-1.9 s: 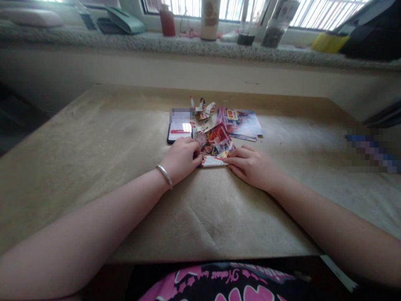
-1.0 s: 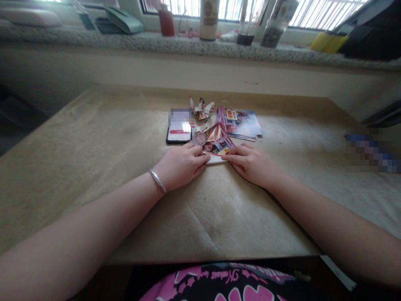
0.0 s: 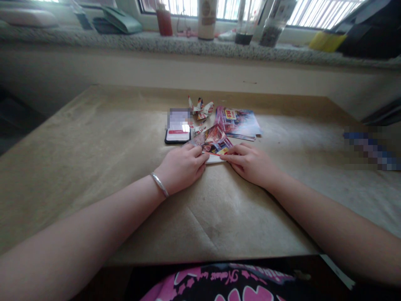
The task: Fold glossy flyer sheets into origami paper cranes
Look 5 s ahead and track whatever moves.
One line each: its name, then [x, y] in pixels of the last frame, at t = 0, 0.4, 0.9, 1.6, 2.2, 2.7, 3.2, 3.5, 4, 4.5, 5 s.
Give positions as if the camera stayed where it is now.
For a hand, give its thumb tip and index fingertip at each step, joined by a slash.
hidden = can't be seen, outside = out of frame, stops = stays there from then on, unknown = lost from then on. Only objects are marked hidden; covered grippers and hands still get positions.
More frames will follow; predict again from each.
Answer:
left hand: [207, 165]/[208, 158] [210, 168]/[211, 158] [212, 169]/[216, 158] [212, 169]/[216, 158] [212, 169]/[216, 158] [212, 168]/[215, 158] [213, 169]/[219, 158] [213, 172]/[218, 159] stops
right hand: [230, 161]/[219, 158] [233, 161]/[227, 161] [237, 159]/[231, 160] [236, 156]/[235, 158] [239, 159]/[235, 159] [235, 161]/[229, 161] [235, 160]/[226, 162] [237, 161]/[229, 163] [238, 162]/[230, 164] [246, 160]/[237, 163] [252, 158]/[244, 162]

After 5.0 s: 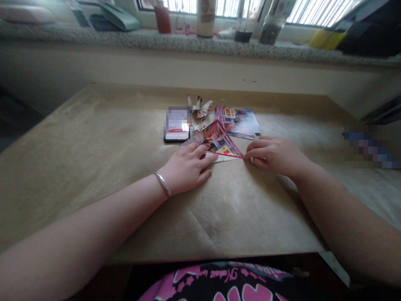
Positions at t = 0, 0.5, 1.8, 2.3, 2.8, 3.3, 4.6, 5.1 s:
left hand: [212, 171]/[217, 157] [212, 171]/[217, 157] [213, 171]/[218, 156] [213, 172]/[219, 157] [211, 174]/[219, 162] [206, 171]/[215, 164] [186, 163]/[197, 171] [185, 165]/[195, 172]
right hand: [253, 157]/[244, 160] [255, 157]/[246, 161] [240, 162]/[228, 163] [236, 165]/[223, 164] stops

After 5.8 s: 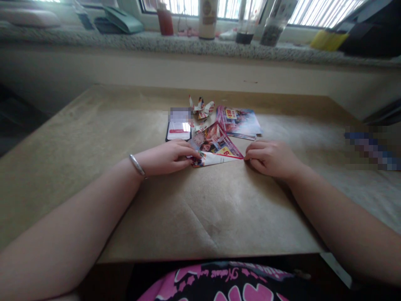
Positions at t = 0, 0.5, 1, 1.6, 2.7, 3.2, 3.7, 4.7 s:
glossy flyer sheet: [214, 146] [215, 146] [223, 154] [228, 163] [222, 152] [220, 150] [223, 151] [236, 152]
left hand: [192, 161]/[200, 161] [202, 165]/[209, 156] [205, 164]/[214, 168] [206, 167]/[212, 169] [208, 169]/[212, 163] [209, 173]/[211, 157] [206, 162]/[209, 159] [205, 169]/[218, 159]
right hand: [251, 158]/[247, 163] [251, 152]/[240, 152] [246, 151]/[233, 146] [246, 150]/[240, 149] [243, 152]/[234, 152] [236, 160]/[229, 153] [235, 165]/[226, 161] [244, 154]/[247, 158]

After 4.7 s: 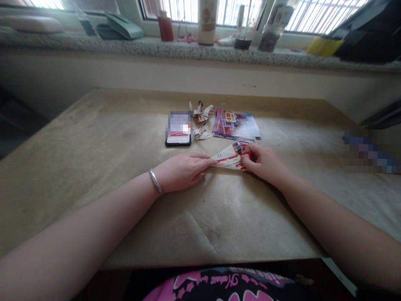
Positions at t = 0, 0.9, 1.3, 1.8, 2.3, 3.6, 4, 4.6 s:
glossy flyer sheet: [235, 156] [233, 157] [222, 159] [221, 161] [220, 161] [216, 163] stops
left hand: [204, 173]/[217, 163] [208, 178]/[220, 168] [208, 178]/[220, 168] [208, 175]/[214, 171] [208, 174]/[211, 170] stops
right hand: [243, 158]/[246, 161] [242, 158]/[241, 156] [223, 162]/[225, 163] [221, 163]/[225, 165] [221, 162]/[224, 164] [217, 164]/[220, 164] stops

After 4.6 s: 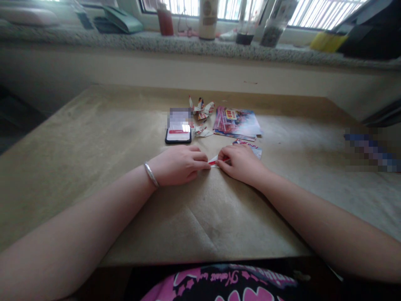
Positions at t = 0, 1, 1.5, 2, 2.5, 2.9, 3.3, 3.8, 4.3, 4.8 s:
glossy flyer sheet: [216, 161] [217, 162] [207, 157] [215, 152] [214, 152] [214, 151] [216, 147] [218, 148] [220, 148] [222, 150]
left hand: [200, 170]/[211, 169] [193, 167]/[203, 172] [196, 165]/[204, 165] [196, 166]/[201, 166] [197, 166]/[201, 167] [198, 167]/[205, 165] [197, 166]/[206, 165] [195, 165]/[205, 165] [194, 164]/[206, 166] [192, 162]/[204, 166]
right hand: [218, 162]/[221, 163] [218, 162]/[221, 163] [208, 158]/[211, 158] [214, 157]/[215, 157] [214, 157]/[215, 156] [215, 157]/[217, 156] [215, 162]/[209, 164] [219, 164]/[208, 164] [225, 165]/[212, 165] [231, 165]/[219, 166]

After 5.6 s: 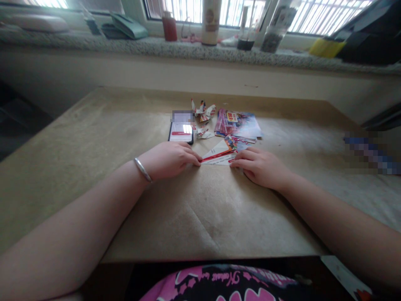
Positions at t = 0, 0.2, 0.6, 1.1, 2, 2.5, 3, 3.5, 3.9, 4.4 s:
glossy flyer sheet: [227, 153] [227, 153] [228, 153] [228, 153] [228, 152] [224, 154] [224, 156] [218, 157] [218, 155] [221, 152]
left hand: [187, 161]/[201, 167] [187, 161]/[200, 167] [185, 160]/[198, 168] [184, 160]/[196, 168] [187, 161]/[194, 168] [202, 168]/[202, 171] [205, 171]/[214, 168] [208, 174]/[217, 159] [212, 173]/[217, 157] [219, 174]/[220, 156]
right hand: [242, 166]/[231, 167] [245, 166]/[233, 167] [255, 167]/[241, 168] [257, 167]/[246, 169] [257, 165]/[250, 169] [234, 156]/[237, 153] [237, 157]/[237, 156] [235, 147]/[229, 144] [228, 149]/[223, 143] [229, 148]/[225, 143]

